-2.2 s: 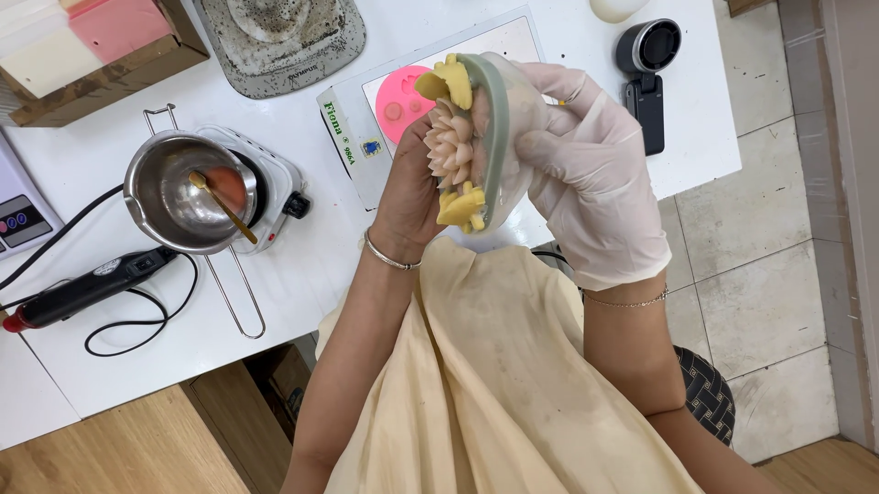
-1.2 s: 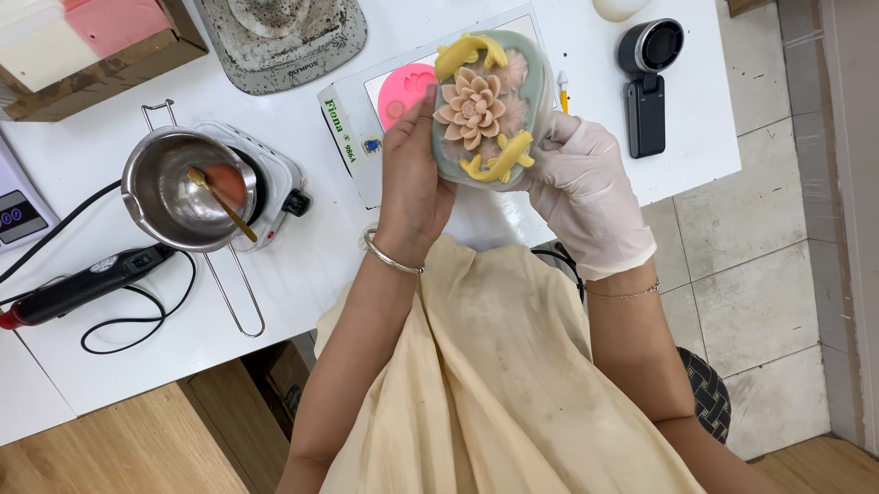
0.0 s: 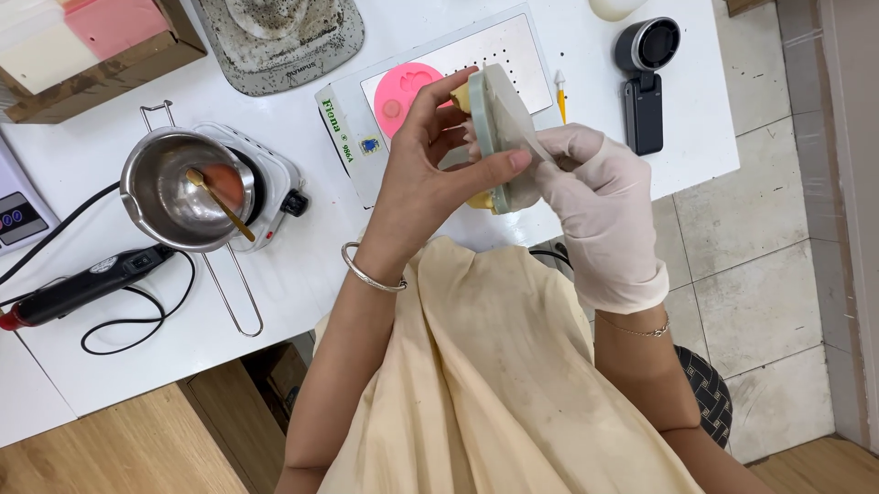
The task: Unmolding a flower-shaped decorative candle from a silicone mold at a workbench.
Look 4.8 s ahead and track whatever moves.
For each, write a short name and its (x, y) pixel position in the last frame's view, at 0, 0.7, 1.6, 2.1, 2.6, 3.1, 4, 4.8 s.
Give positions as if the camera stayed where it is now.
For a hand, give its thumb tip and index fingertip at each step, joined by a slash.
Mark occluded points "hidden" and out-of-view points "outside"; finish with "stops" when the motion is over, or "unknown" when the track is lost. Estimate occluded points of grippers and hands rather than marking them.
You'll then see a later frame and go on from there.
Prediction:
green candle with pink flower and yellow fish: (482, 140) (485, 136) (447, 124) (451, 133) (451, 127) (424, 140) (427, 150) (460, 153)
translucent white silicone mold: (516, 134) (516, 121) (475, 98) (476, 94) (514, 96) (575, 64) (473, 69) (473, 69)
left hand: (520, 164)/(475, 71) (518, 170)/(469, 64) (497, 144)/(433, 52) (478, 142)/(432, 51) (455, 133)/(440, 66) (392, 159)/(436, 48) (393, 172)/(436, 42) (454, 117)/(448, 91)
right hand: (536, 164)/(520, 151) (557, 141)/(551, 132) (509, 159)/(512, 107) (526, 146)/(508, 118) (546, 113)/(546, 129) (613, 60)/(605, 65) (489, 209)/(509, 133) (484, 204)/(500, 137)

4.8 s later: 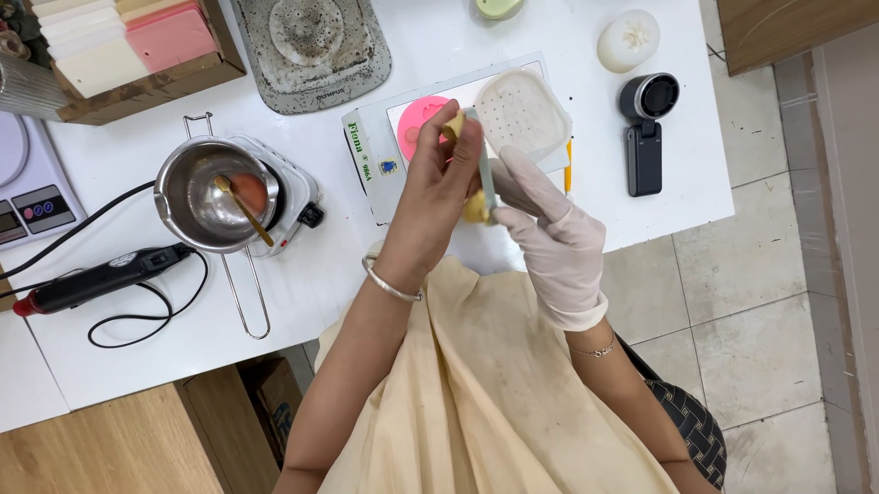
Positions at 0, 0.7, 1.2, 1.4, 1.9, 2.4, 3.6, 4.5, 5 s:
green candle with pink flower and yellow fish: (477, 165) (540, 151) (540, 145) (542, 129) (524, 120) (512, 109) (542, 120) stops
white latex glove: hidden hidden hidden hidden (393, 241) (393, 241) (393, 241) (388, 284) (362, 313)
left hand: (471, 133)/(465, 111) (482, 137)/(487, 107) (492, 156)/(496, 115) (508, 183)/(495, 126) (505, 165)/(490, 137) (510, 153)/(474, 121) (513, 368)/(520, 355) (340, 365)/(329, 324) (344, 321)/(339, 301)
right hand: (495, 214)/(513, 153) (599, 138)/(554, 117) (599, 125)/(549, 109) (599, 110)/(554, 92) (590, 50)/(544, 79) (587, 31)/(519, 65) (564, 236)/(552, 176) (406, 292)/(411, 279) (420, 301)/(418, 279)

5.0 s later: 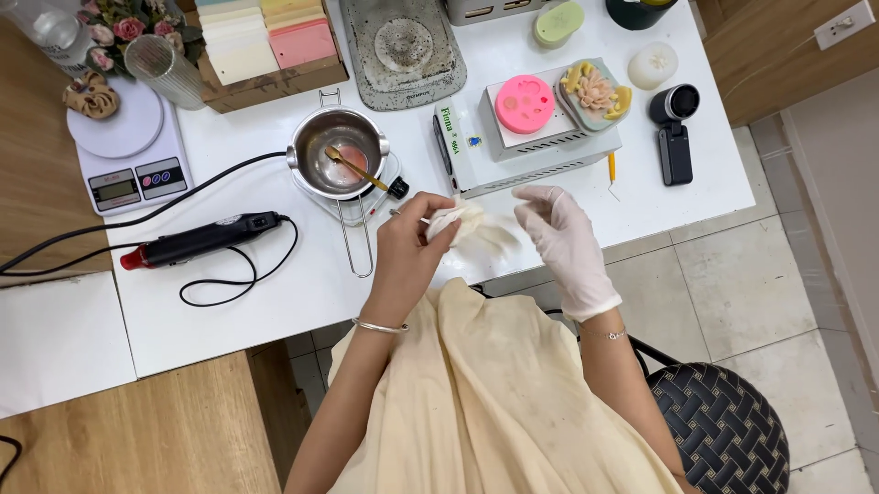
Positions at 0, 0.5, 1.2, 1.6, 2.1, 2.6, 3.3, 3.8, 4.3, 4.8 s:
white latex glove: (470, 226) (492, 232) (493, 237) (493, 248) (486, 250) (470, 240) (470, 224) (458, 231) (458, 244) (447, 222)
left hand: (461, 224)/(454, 212) (478, 247)/(462, 241) (496, 251)/(489, 236) (483, 256)/(483, 243) (494, 277)/(505, 277) (487, 258)/(481, 224) (501, 248)/(502, 229) (464, 258)/(469, 246) (469, 272)/(469, 274) (462, 235)/(466, 228)
right hand: (517, 216)/(511, 203) (497, 243)/(508, 238) (511, 237)/(506, 216) (512, 248)/(510, 232) (517, 249)/(522, 232) (509, 235)/(514, 231) (505, 223)/(505, 215) (486, 233)/(484, 223) (479, 245)/(473, 236) (469, 252)/(477, 242)

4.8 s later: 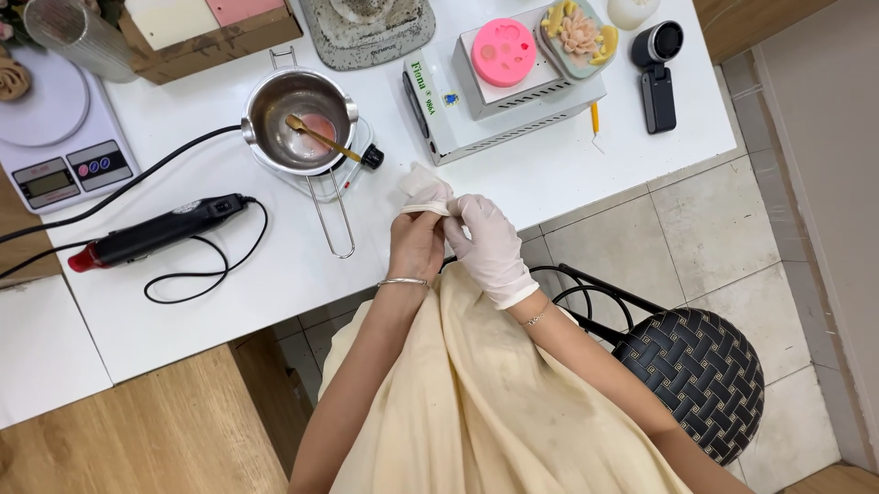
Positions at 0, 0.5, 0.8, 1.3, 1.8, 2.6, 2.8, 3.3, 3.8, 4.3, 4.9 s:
white latex glove: (424, 191) (411, 173) (427, 174) (428, 197) (420, 174) (427, 195) (418, 188) (443, 200) (414, 185) (421, 179) (404, 177)
left hand: (442, 203)/(445, 195) (408, 187)/(419, 176) (416, 186)/(438, 162) (448, 203)/(453, 203) (379, 169)/(416, 143) (405, 180)/(432, 168) (387, 175)/(418, 162) (429, 222)/(434, 215) (429, 205)/(441, 195) (427, 198)/(433, 200) (411, 188)/(422, 187)
right hand: (450, 222)/(457, 211) (439, 235)/(450, 233) (439, 222)/(438, 217) (428, 228)/(442, 233) (489, 157)/(484, 146) (499, 169)/(502, 157) (464, 200)/(469, 194) (499, 162)/(492, 176) (448, 204)/(459, 199) (431, 211)/(436, 186) (441, 214)/(443, 205)

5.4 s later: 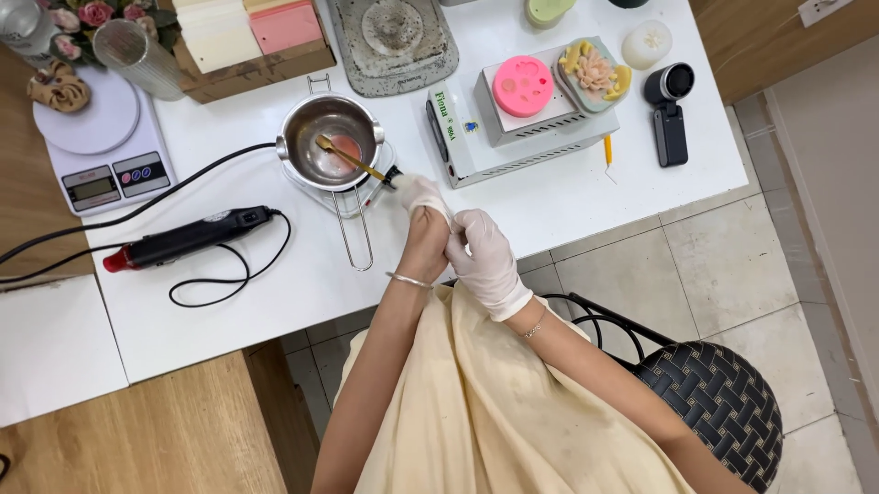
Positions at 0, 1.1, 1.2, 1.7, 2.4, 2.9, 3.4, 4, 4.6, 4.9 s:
white latex glove: (420, 193) (464, 230) (471, 231) (444, 206) (437, 156) (428, 140) (576, 129) (452, 115) (447, 170) (454, 162)
left hand: (431, 188)/(449, 198) (436, 216)/(466, 210) (434, 219)/(462, 215) (403, 181)/(464, 177) (404, 151)/(447, 119) (398, 144)/(415, 99) (551, 155)/(529, 134) (422, 101)/(474, 60) (460, 156)/(471, 156) (468, 151)/(480, 138)
right hand: (454, 234)/(458, 228) (515, 178)/(511, 176) (521, 170)/(515, 169) (530, 187)/(530, 179) (448, 214)/(459, 181) (436, 222)/(432, 199) (483, 172)/(443, 167) (449, 207)/(478, 164) (470, 200)/(481, 209) (467, 211)/(476, 218)

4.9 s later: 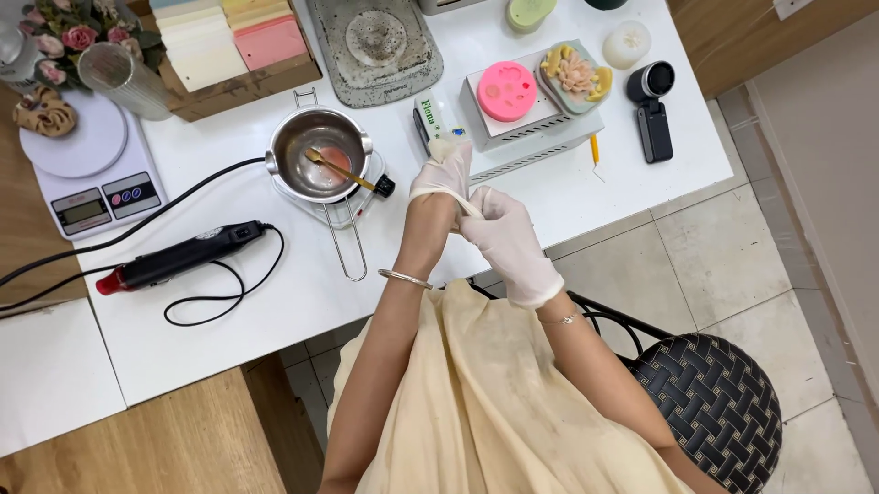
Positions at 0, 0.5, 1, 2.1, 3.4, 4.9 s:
white latex glove: (444, 172) (455, 174) (409, 174) (437, 153) (428, 141) hidden
left hand: (457, 160)/(468, 147) (484, 179)/(486, 151) (370, 130)/(442, 135) (397, 111)/(437, 76) (349, 89)/(419, 25) (461, 226)/(509, 243)
right hand: (459, 219)/(468, 225) (446, 231)/(462, 236) (463, 192)/(468, 177) (443, 217)/(449, 215) (398, 166)/(406, 124) (673, 60)/(670, 59)

